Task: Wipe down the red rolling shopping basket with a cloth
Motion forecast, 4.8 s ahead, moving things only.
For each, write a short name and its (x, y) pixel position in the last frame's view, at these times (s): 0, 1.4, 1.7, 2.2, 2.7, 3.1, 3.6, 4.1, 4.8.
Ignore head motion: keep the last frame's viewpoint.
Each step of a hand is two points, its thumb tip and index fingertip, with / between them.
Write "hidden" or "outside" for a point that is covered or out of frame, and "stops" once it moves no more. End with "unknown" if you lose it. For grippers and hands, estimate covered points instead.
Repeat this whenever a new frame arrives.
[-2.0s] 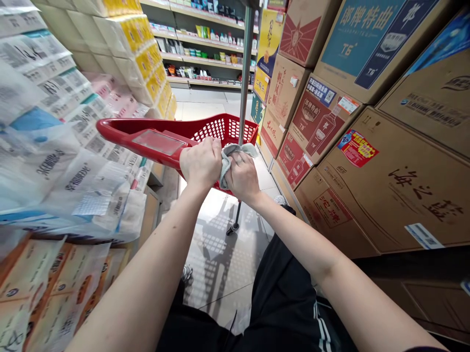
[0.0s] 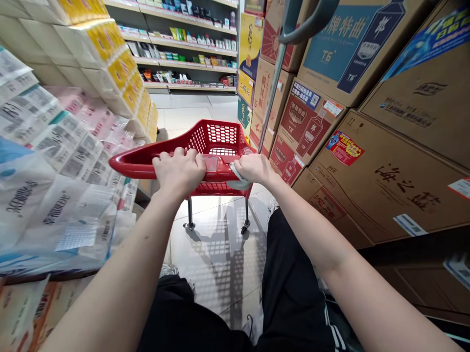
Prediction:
red rolling shopping basket: (209, 161) (218, 164) (218, 163) (226, 159) (227, 158) (223, 163) (222, 165) (218, 163) (224, 167)
white cloth: (239, 178) (256, 164) (259, 162) (275, 148) (271, 157) (264, 156) (255, 157) (244, 152) (251, 158)
left hand: (202, 156)/(196, 157) (219, 153)/(209, 161) (221, 148)/(213, 158) (232, 151)/(221, 162) (224, 161)/(211, 183) (212, 161)/(199, 179) (213, 162)/(205, 178) (212, 163)/(201, 178) (219, 164)/(211, 175)
right hand: (237, 162)/(243, 170) (254, 151)/(259, 159) (258, 147)/(262, 156) (265, 156)/(261, 155) (273, 145)/(271, 154) (259, 167)/(256, 154) (254, 147)/(253, 150) (224, 164)/(220, 155) (249, 157)/(249, 151)

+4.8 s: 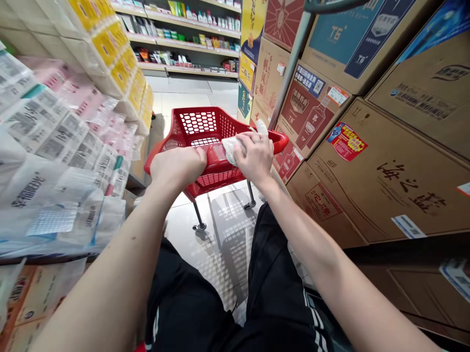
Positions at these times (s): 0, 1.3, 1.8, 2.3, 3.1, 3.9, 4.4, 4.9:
red rolling shopping basket: (208, 154) (211, 156) (213, 153) (221, 161) (222, 165) (221, 183) (220, 200) (208, 212)
white cloth: (239, 146) (228, 154) (232, 158) (252, 158) (274, 151) (277, 162) (260, 171) (224, 195)
left hand: (201, 150)/(194, 162) (210, 159)/(202, 171) (213, 163)/(207, 177) (210, 177)/(204, 189) (206, 166)/(198, 179) (205, 179)/(199, 188) (198, 195)/(187, 201) (173, 224)/(163, 226)
right hand: (235, 143)/(238, 137) (214, 139)/(230, 152) (232, 149)/(239, 151) (255, 144)/(255, 158) (266, 155)/(261, 146) (265, 164)/(260, 157) (221, 222)/(215, 192) (218, 201)/(224, 191)

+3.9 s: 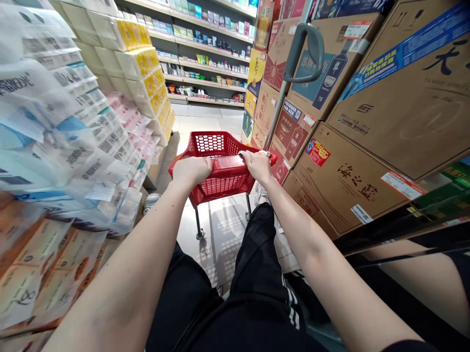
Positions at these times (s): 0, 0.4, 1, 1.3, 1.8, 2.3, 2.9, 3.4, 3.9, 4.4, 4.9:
red rolling shopping basket: (217, 166) (216, 176) (208, 180) (204, 176) (201, 172) (200, 166) (200, 162) (204, 160) (206, 153) (200, 154) (198, 157)
white cloth: (253, 155) (238, 153) (218, 167) (219, 163) (238, 178) (228, 153) (230, 164) (231, 149) (239, 141) (239, 146) hidden
left hand: (208, 160)/(204, 169) (203, 167)/(196, 175) (189, 178)/(180, 186) (185, 178)/(177, 187) (176, 170)/(176, 185) (181, 168)/(178, 181) (188, 169)/(181, 186) (186, 165)/(183, 180) (209, 161)/(206, 171) (227, 167)/(228, 170) (208, 161)/(213, 161)
right hand: (245, 154)/(244, 153) (214, 175)/(213, 164) (213, 166)/(218, 169) (220, 163)/(224, 167) (231, 155)/(239, 167) (219, 161)/(214, 157) (221, 148)/(229, 159) (229, 155)/(223, 155) (223, 147)/(224, 154) (236, 140)/(240, 148) unknown

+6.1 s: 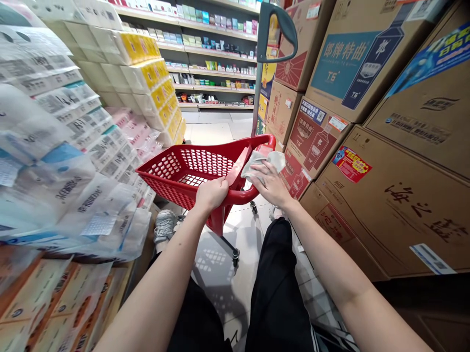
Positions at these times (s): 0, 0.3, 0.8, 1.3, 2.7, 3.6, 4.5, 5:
white cloth: (263, 163) (260, 156) (261, 160) (274, 149) (256, 152) (253, 169) (255, 173) (271, 168)
left hand: (224, 181)/(226, 185) (225, 180)/(229, 180) (227, 177)/(229, 180) (228, 174)/(230, 177) (229, 174)/(230, 176) (231, 173)/(231, 175) (218, 174)/(218, 183) (236, 186)/(228, 188)
right hand: (251, 180)/(245, 173) (260, 163)/(257, 155) (253, 166)/(251, 167) (287, 132)/(285, 139) (253, 163)/(248, 151) (250, 167)/(249, 174) (249, 167)/(252, 179) (269, 167)/(268, 168)

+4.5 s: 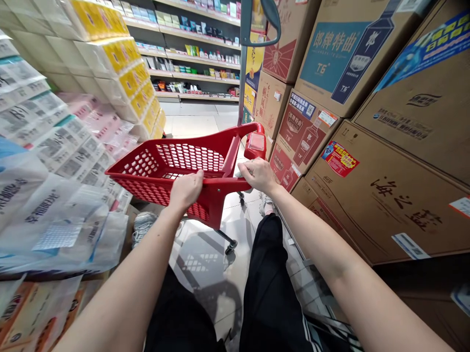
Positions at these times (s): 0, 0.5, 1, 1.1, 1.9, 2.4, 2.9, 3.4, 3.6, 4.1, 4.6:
red rolling shopping basket: (187, 174) (189, 179) (192, 178) (193, 179) stops
white cloth: (245, 172) (262, 166) (267, 174) (272, 174) (268, 182) (264, 188) (257, 184) (259, 169) (255, 172) (253, 171) (256, 165)
left hand: (203, 173)/(204, 183) (225, 185)/(216, 187) (230, 185)/(223, 187) (230, 184)/(225, 187) (233, 184)/(231, 187) (233, 186)/(231, 189) (233, 185)/(231, 187) (234, 185)/(232, 188) (234, 186)/(231, 188) (242, 192)/(235, 197) (249, 195)/(238, 197)
right hand: (238, 165)/(242, 178) (259, 165)/(259, 165) (260, 158)/(263, 163) (259, 158)/(262, 163) (259, 157)/(264, 163) (256, 161)/(260, 166) (254, 180)/(254, 166) (266, 157)/(270, 152) (253, 178)/(259, 169) (255, 171)/(259, 168) (258, 166)/(260, 163)

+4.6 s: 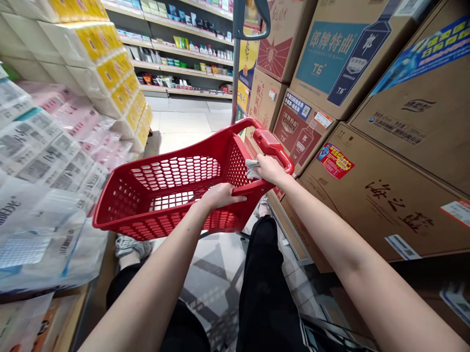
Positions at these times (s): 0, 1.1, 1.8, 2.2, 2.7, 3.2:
red rolling shopping basket: (185, 187) hidden (189, 190) (196, 187) (197, 190) (189, 188)
white cloth: (253, 168) (247, 162) (236, 141) (232, 142) (246, 156) (268, 161)
right hand: (255, 169)/(257, 165) (250, 170)/(244, 169) (240, 151)/(235, 140) (239, 146)/(234, 136) (253, 163)/(249, 150) (270, 163)/(272, 166)

